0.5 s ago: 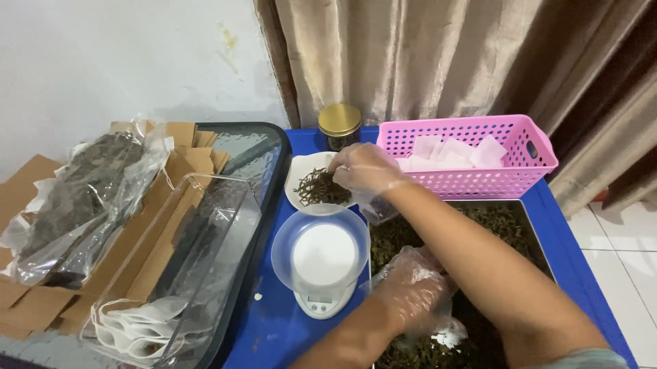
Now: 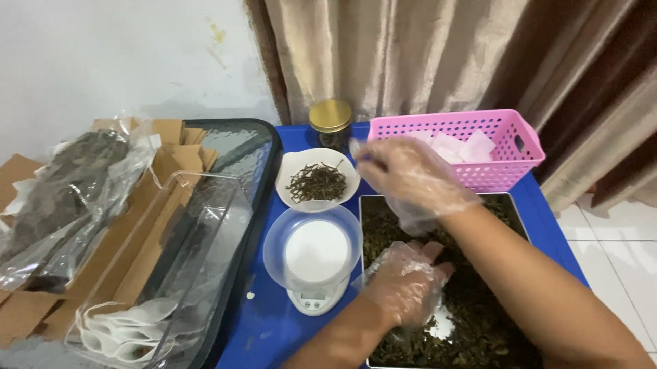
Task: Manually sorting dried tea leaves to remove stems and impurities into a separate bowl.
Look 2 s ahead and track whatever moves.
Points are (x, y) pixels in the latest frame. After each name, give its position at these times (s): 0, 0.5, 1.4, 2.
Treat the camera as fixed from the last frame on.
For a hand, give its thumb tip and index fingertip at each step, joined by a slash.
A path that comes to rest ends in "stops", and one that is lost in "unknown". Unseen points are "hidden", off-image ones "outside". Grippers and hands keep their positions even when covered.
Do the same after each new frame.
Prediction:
pile of dried tea leaves: (452, 282) (464, 286) stops
left hand: (425, 308)/(448, 274) (468, 319)/(460, 301) (436, 330)/(426, 265) (418, 320)/(428, 282)
right hand: (360, 166)/(354, 166) (451, 257)/(417, 245) (442, 279)/(443, 284) (420, 231)/(409, 234)

